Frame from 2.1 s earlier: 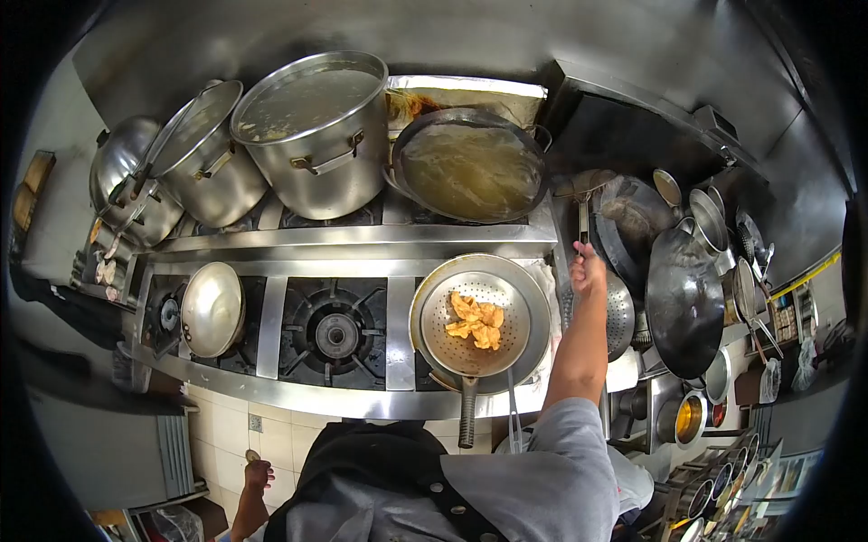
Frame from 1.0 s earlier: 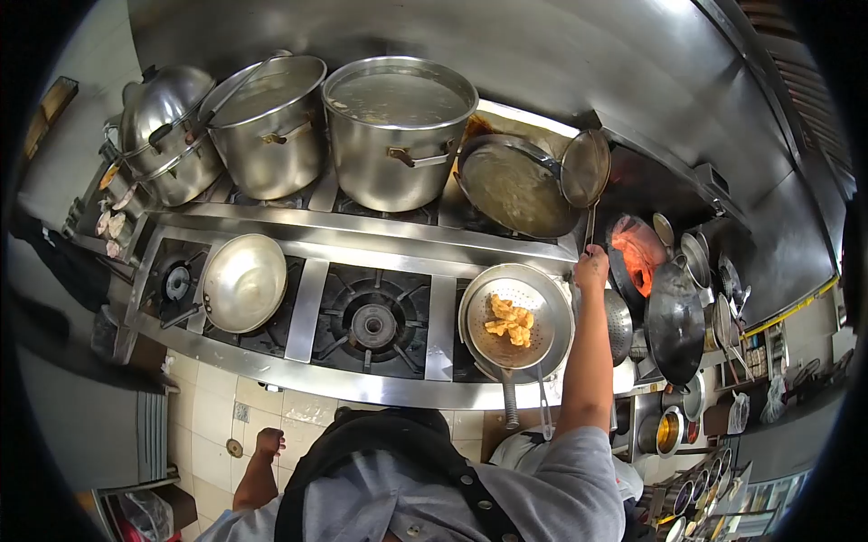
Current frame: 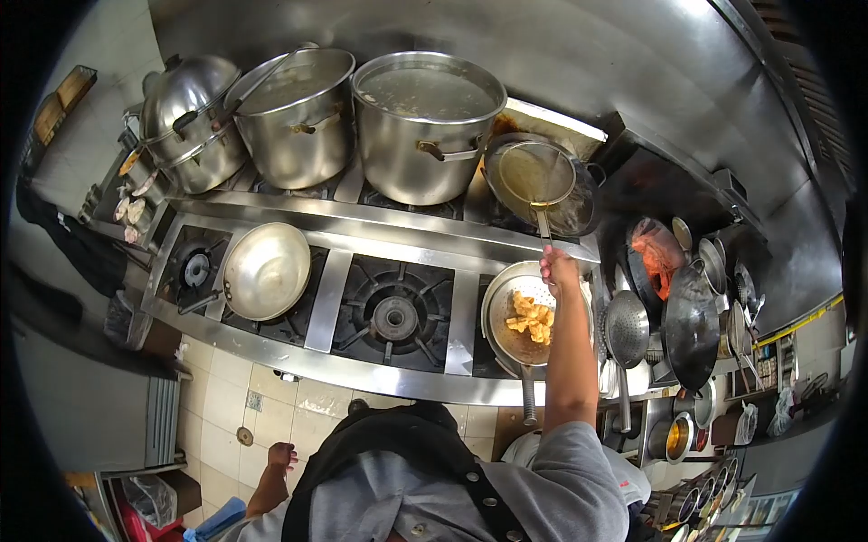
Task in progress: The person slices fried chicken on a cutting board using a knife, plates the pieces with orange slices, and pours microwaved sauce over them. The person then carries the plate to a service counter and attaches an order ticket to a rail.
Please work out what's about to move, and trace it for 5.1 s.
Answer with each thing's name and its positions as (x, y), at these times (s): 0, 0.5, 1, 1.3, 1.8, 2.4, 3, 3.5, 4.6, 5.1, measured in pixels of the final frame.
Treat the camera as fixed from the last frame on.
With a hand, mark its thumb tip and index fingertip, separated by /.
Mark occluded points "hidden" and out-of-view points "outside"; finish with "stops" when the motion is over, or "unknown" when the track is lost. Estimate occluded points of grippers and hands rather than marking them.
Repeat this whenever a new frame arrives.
wire mesh skimmer: (537, 178) (528, 173) (605, 178) (580, 195) (543, 194) (535, 183) (635, 177) (626, 217) (608, 310) (591, 317)
left hand: (293, 447)/(295, 446) (290, 438)/(293, 440) (294, 437)/(297, 439) (293, 437)/(296, 439) (290, 431)/(292, 432) (289, 429)/(288, 429) (300, 419)/(301, 421) (307, 436)/(305, 437) (522, 412)/(523, 422) (536, 407)/(529, 411)
right hand: (546, 251)/(543, 248) (553, 260)/(548, 254) (612, 260)/(615, 252) (606, 272)/(603, 268) (584, 275)/(579, 272) (571, 273)/(566, 273) (639, 282)/(636, 271) (635, 265)/(624, 254) (561, 423)/(570, 415) (561, 435)/(568, 424)

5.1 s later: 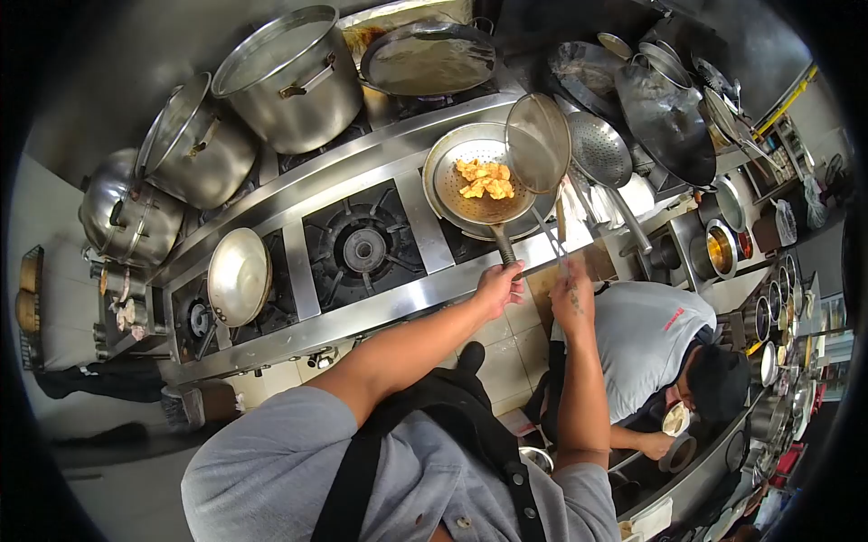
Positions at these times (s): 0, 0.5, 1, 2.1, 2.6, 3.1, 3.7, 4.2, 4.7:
wire mesh skimmer: (538, 148) (513, 161) (523, 174) (508, 182) (509, 179) (509, 179) (509, 179) (491, 189) (483, 183)
perforated strainer with ribbed handle: (484, 183) (472, 174) (474, 163) (472, 166) (475, 180) stops
large fried chicken piece: hidden hidden hidden hidden (501, 164) (501, 164) (501, 164) (483, 172) (477, 167)
small fried chicken piece: hidden hidden hidden hidden (487, 174) (487, 174) (487, 174) (465, 175) (459, 175)
left hand: (521, 261)/(519, 270) (496, 246)/(487, 257) (494, 235)/(478, 245) (481, 252)/(469, 256) (472, 264)/(471, 272) (458, 280)/(451, 274) (404, 288)/(398, 282) (471, 282)/(472, 286) (385, 320)/(386, 321)
right hand: (563, 280)/(565, 265) (540, 302)/(541, 281) (540, 301)/(541, 282) (519, 300)/(518, 282) (536, 298)/(528, 297) (490, 289)/(488, 286) (518, 291)/(493, 307) (538, 280)/(528, 286) (527, 281)/(519, 287)

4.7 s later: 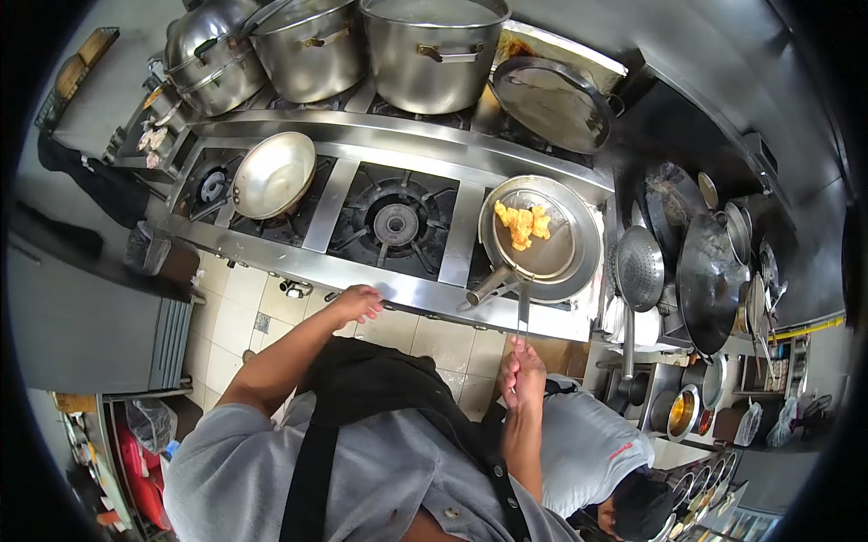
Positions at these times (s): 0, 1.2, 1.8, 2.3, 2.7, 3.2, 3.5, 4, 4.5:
wire mesh skimmer: (536, 238) (121, 363) (89, 457) hidden (92, 481) (93, 479) (96, 483) hidden hidden
large fried chicken piece: (540, 222) (104, 371) (86, 461) hidden (97, 495) (116, 513) stops
small fried chicken piece: (523, 220) (100, 390) (95, 467) (97, 489) (100, 490) stops
long fried chicken piece: (515, 230) (108, 391) (97, 465) (101, 489) (106, 490) stops
left hand: (380, 297)/(380, 298) (149, 473)/(149, 478) (168, 503)/(169, 508) (140, 510)/(141, 514) (109, 491)/(113, 502) (116, 510)/(117, 515) (118, 511)/(120, 514) (129, 487)/(130, 486) (113, 476)/(120, 483)
right hand: (523, 343)/(513, 343) (123, 353)/(130, 358) (90, 418)/(93, 421) (95, 461)/(97, 462) (95, 461)/(97, 460) (95, 460)/(97, 459) (95, 461)/(97, 461) (92, 472)/(94, 474) (114, 480)/(122, 480)

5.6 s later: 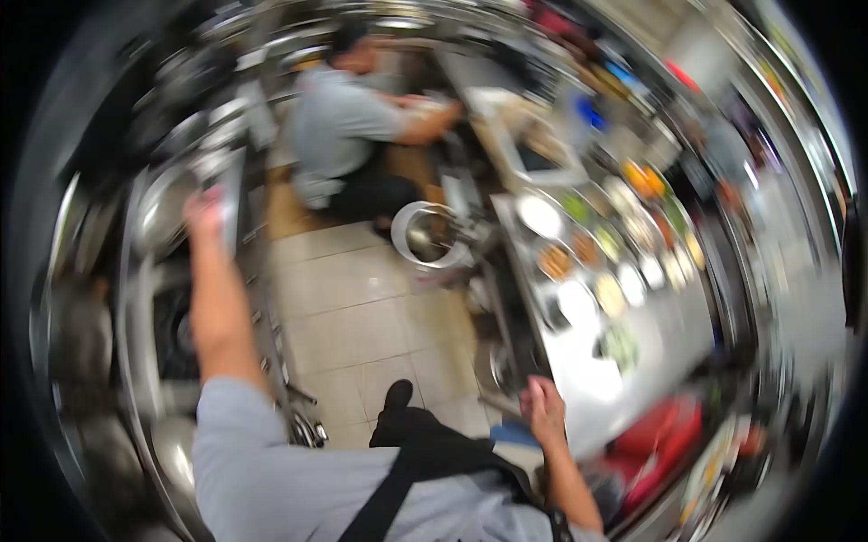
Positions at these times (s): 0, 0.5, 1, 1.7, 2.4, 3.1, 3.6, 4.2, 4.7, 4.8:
paper cup of red-orange sauce: (743, 422) (743, 422) (743, 422) (743, 422) (743, 422) (750, 419) (745, 424) (795, 395) (802, 406) (807, 396)
black microwave door: hidden hidden (798, 405) (798, 405) (798, 405) (798, 405) (800, 365) stops
left hand: (197, 193)/(205, 187) (542, 337)/(540, 320) (636, 414)/(645, 392) (726, 353)/(728, 345) (744, 330)/(743, 326) (792, 347)/(795, 347) (800, 345)/(800, 347) (804, 339)/(802, 345) (806, 342)/(803, 349) (805, 345)/(803, 352)
right hand: (535, 384)/(529, 381) (618, 459)/(620, 453) (675, 476)/(675, 475) (741, 408)/(738, 412) (789, 397)/(790, 409) (759, 402)/(762, 408) (750, 414)/(751, 416) (795, 393)/(797, 394) (800, 408)/(805, 410) (802, 395)/(806, 398)

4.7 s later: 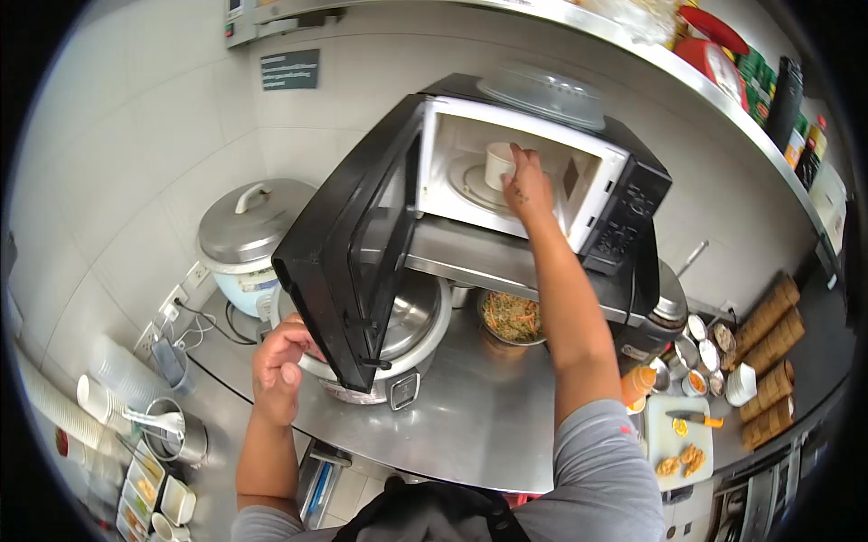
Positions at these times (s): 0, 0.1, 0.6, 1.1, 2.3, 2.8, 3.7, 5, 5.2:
black microwave door: (353, 244) (368, 245) (509, 188) (512, 178) (512, 178) (512, 178) hidden hidden hidden
pale green cloth: (625, 454) (625, 454) (625, 454) (625, 454) (625, 454) (625, 454) (619, 449) (709, 431) (718, 428)
white square plate: (746, 383) (746, 383) (746, 383) (746, 383) (746, 383) (746, 383) (746, 380) (743, 418) (669, 457)
left hand: (289, 373)/(316, 339) (330, 382)/(348, 344) (604, 272)/(592, 258) (622, 248)/(617, 238) (681, 473)/(688, 457) (725, 438)/(726, 427) (638, 463)/(634, 446) (742, 434)/(723, 431) (671, 478)/(658, 469)
right hand: (508, 176)/(516, 148) (506, 204)/(523, 178) (625, 479)/(632, 474) (651, 541)/(656, 540) outside outside/(706, 538) (743, 394)/(743, 389) (752, 436)/(750, 435) (709, 472)/(707, 471)

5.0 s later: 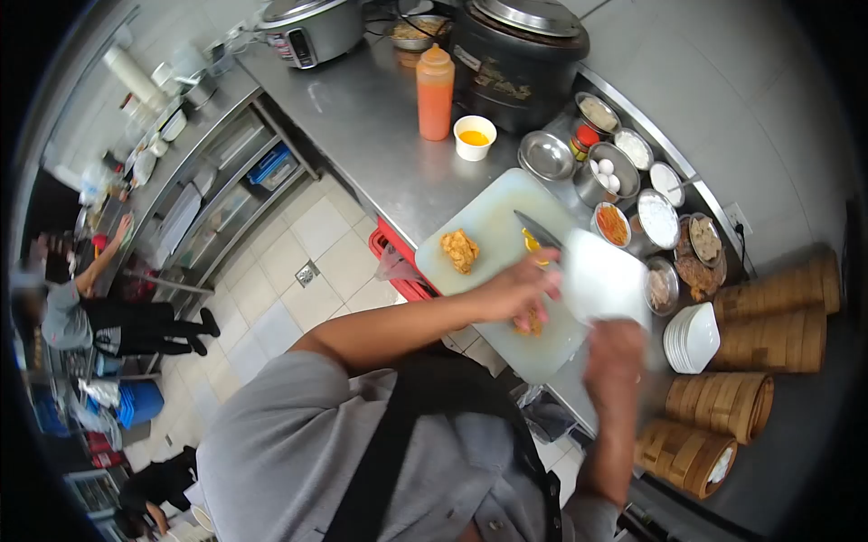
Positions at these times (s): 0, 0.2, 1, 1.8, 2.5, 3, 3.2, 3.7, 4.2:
large fried chicken piece: (460, 251) (460, 251) (460, 251) (474, 261) (479, 265) (470, 264) (468, 263) (468, 262) (479, 264)
small fried chicken piece: (517, 285) (517, 285) (517, 285) (525, 266) stops
pale green cloth: (598, 333) (617, 353) stops
white square plate: (604, 280) (449, 215) (406, 163) stops
knife with orange handle: (540, 233) (540, 233) (571, 268) (541, 318) (500, 274) (480, 268) (467, 258) (465, 255) (515, 252)
left hand: (557, 274)/(549, 256) (410, 221)/(407, 195) (424, 206)/(416, 172) (469, 274)/(478, 239) (468, 264)/(473, 250) (457, 269)/(458, 247) (456, 274)/(456, 253) (457, 272)/(455, 253) (474, 288)/(469, 247)
right hand: (597, 342)/(593, 330) (446, 263)/(437, 248) (577, 331)/(585, 326) (545, 375)/(553, 373) (521, 338)/(528, 343) (506, 333)/(514, 340) (493, 325)/(502, 331) (489, 316)/(496, 321) (520, 310)/(524, 314)

